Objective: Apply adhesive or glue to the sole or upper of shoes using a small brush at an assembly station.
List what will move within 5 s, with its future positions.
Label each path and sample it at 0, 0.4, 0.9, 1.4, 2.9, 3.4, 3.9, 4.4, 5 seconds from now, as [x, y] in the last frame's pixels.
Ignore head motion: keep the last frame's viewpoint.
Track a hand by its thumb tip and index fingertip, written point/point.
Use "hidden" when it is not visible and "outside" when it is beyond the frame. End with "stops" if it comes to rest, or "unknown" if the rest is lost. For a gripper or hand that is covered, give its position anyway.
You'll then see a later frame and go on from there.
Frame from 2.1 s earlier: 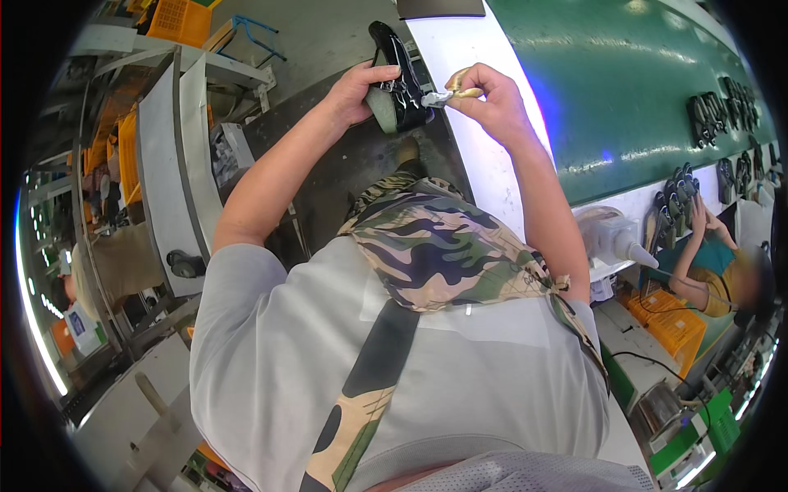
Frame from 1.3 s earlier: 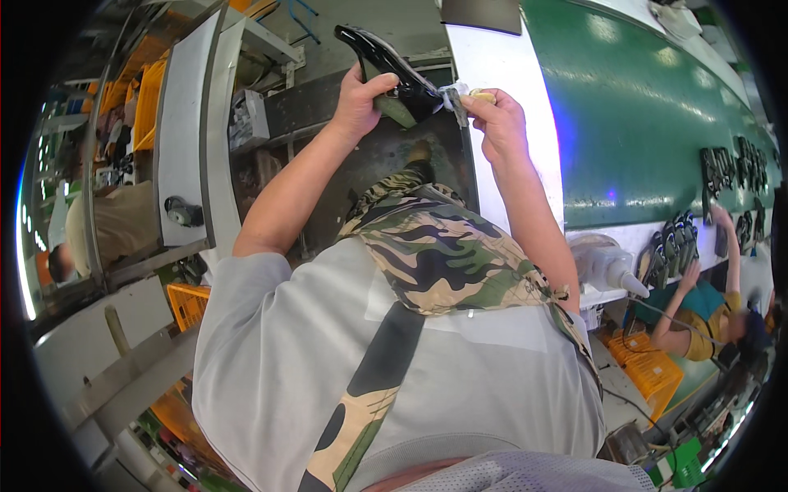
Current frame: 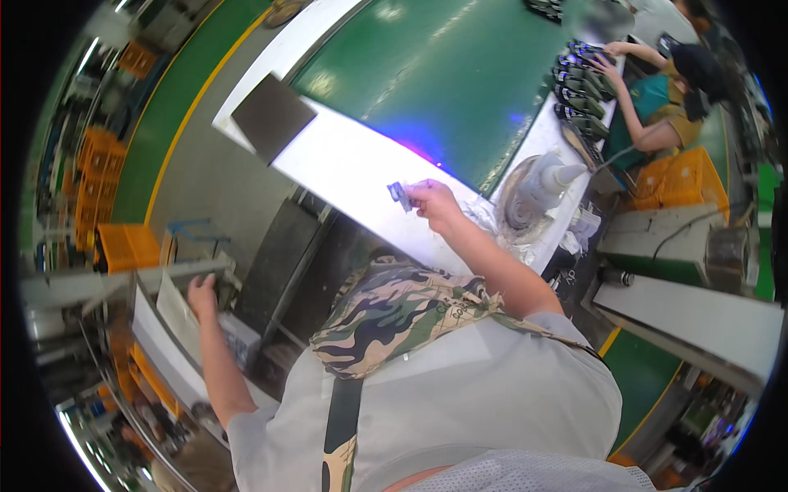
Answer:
small wooden-handled glue brush: [403, 194] [458, 189] [476, 206] [464, 193] stops
left hand: [211, 276]/[200, 275] [339, 192]/[333, 189] [365, 181]/[357, 189] stops
right hand: [406, 188]/[413, 190] [463, 185]/[469, 187] [485, 206]/[488, 210] [470, 192]/[473, 198] stops

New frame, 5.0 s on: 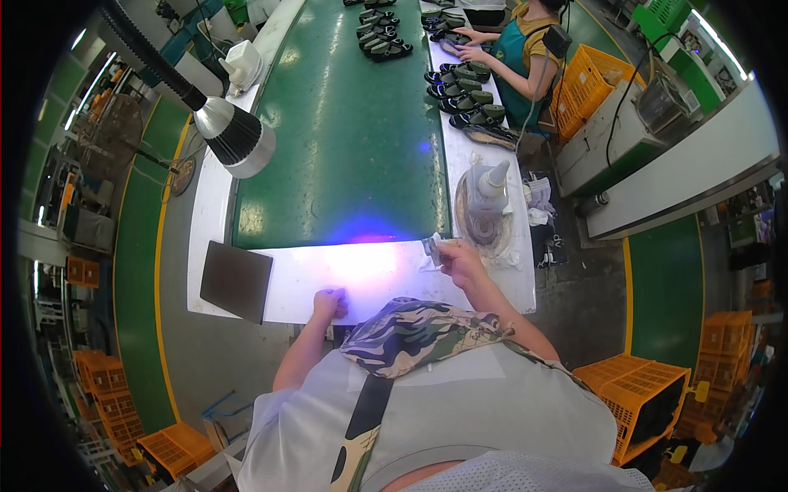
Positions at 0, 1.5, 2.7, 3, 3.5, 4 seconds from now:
small wooden-handled glue brush: [435, 250] [435, 252] [482, 241] [501, 231] [486, 226] [486, 225]
right hand: [440, 244]/[440, 245] [442, 247]/[443, 249] [483, 241]/[488, 241] [501, 233]/[506, 233] [490, 228]/[491, 225] [491, 227]/[493, 225]

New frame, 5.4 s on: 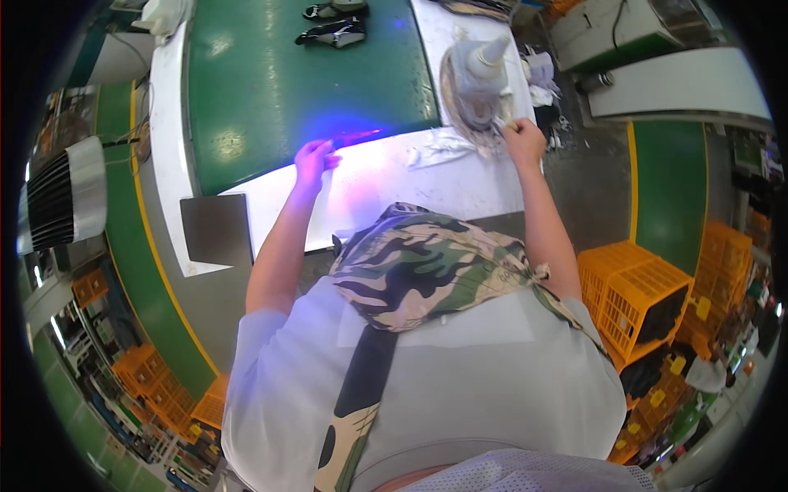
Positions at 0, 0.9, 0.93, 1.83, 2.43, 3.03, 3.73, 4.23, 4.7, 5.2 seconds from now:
small wooden-handled glue brush: [505, 125] [518, 144] [516, 144] [455, 79] [308, 159] [329, 197] [365, 140] [365, 168] [369, 201] [362, 233]
glossy black wedge shoe: [332, 34] [340, 17] [337, 17] [298, 149] [346, 423] [358, 377] [433, 366] [441, 384] [418, 380] [351, 373]
left hand: [329, 142]/[328, 142] [343, 26]/[338, 36] [342, 26]/[336, 37] [327, 124]/[316, 104] [315, 235]/[292, 237] [325, 231]/[301, 224] [379, 247]/[361, 214] [385, 251]/[374, 219] [363, 245]/[357, 219] [326, 253]/[324, 235]
right hand: [506, 127]/[512, 128] [516, 146]/[522, 147] [514, 147]/[521, 148] [457, 79]/[463, 75] [310, 164]/[313, 145] [336, 204]/[335, 185] [366, 147]/[370, 133] [370, 172]/[377, 160] [375, 205]/[378, 191] [370, 231]/[369, 220]

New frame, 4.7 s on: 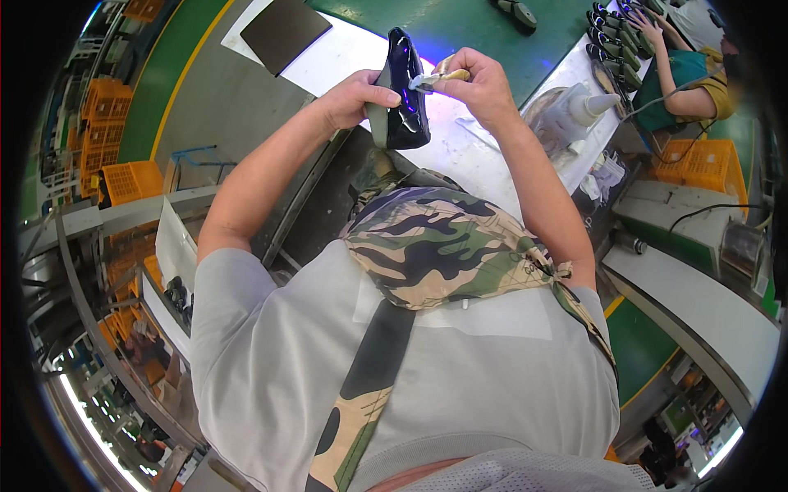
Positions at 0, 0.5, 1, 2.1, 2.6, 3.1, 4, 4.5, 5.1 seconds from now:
small wooden-handled glue brush: [438, 77] [409, 90] [379, 70] [367, 95] [427, 86] [540, 123] [568, 75] outside outside
glossy black wedge shoe: [401, 93] [365, 88] [322, 91] [58, 356] hidden hidden hidden hidden hidden
glossy black wedge shoe: [517, 12] [517, 12] [517, 12] [517, 12] [517, 12] [517, 12] outside [392, 10] [412, 23]
left hand: [397, 101]/[409, 91] [360, 88]/[370, 83] [307, 94]/[322, 81] [51, 348]/[54, 350] [70, 212]/[65, 216] [462, 17]/[448, 28] [469, 2]/outside [402, 10]/outside [408, 34]/outside
right hand: [439, 85]/[452, 79] [415, 95]/[426, 86] [380, 74]/[391, 67] [369, 88]/[373, 81] [433, 79]/[439, 81] [543, 122]/[547, 126] [569, 73]/[576, 76] outside [454, 5]/[467, 1]

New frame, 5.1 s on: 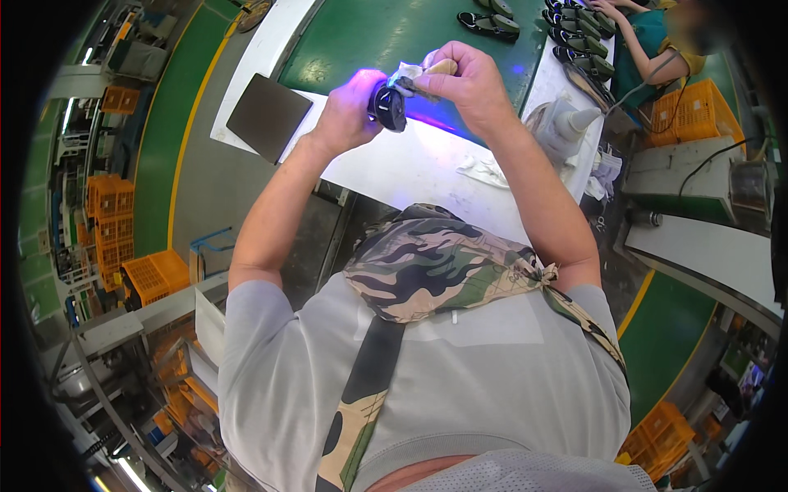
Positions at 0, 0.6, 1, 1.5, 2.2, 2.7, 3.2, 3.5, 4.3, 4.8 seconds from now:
small wooden-handled glue brush: [422, 74] [437, 74] [421, 108] [415, 153] [349, 178] [288, 220] [269, 254] [292, 233] [455, 146] [535, 172]
glossy black wedge shoe: [387, 107] [398, 129] [391, 141] [374, 167] [297, 220] [246, 269] [224, 338] [262, 417] hidden hidden
left hand: [386, 114]/[385, 78] [397, 149]/[410, 112] [391, 141]/[399, 128] [372, 156]/[377, 145] [294, 211]/[300, 188] [263, 261]/[250, 251] [220, 343]/[215, 341] [248, 418]/[251, 417] [251, 221]/[242, 226] [470, 45]/[454, 63]
right hand: [420, 82]/[431, 73] [435, 79]/[448, 74] [423, 114]/[435, 106] [420, 159]/[429, 149] [349, 181]/[354, 171] [288, 224]/[289, 214] [262, 252]/[264, 245] [290, 233]/[291, 226] [455, 141]/[465, 142] [534, 169]/[541, 173]

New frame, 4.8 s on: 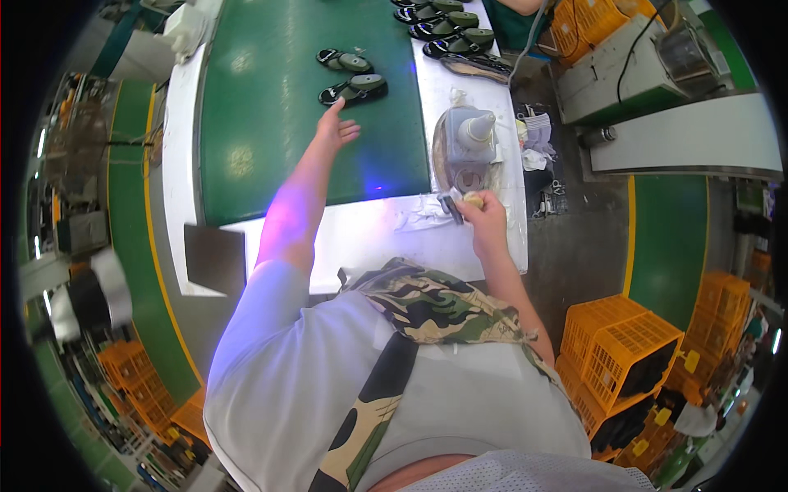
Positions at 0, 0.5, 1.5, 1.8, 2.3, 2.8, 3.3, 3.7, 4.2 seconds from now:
small wooden-handled glue brush: [461, 204] [468, 203] [334, 177] [313, 228] [299, 272] [282, 318] [287, 364] [291, 375] [283, 368]
glossy black wedge shoe: [353, 91] [352, 100] [297, 292] [301, 317] [314, 310] [312, 360] [283, 398] [282, 413] [282, 426]
left hand: [342, 98]/[340, 119] [366, 100]/[365, 100] [313, 241]/[289, 231] [309, 266]/[287, 255] [335, 304]/[316, 284] [333, 352]/[319, 324] [295, 381]/[287, 358] [289, 396]/[281, 381] [290, 406]/[279, 395]
right hand: [459, 202]/[467, 200] [466, 202]/[475, 203] [332, 185]/[342, 169] [315, 234]/[318, 219] [301, 280]/[302, 264] [286, 318]/[284, 309] [291, 363]/[286, 357] [295, 376]/[289, 371] [284, 370]/[280, 362]

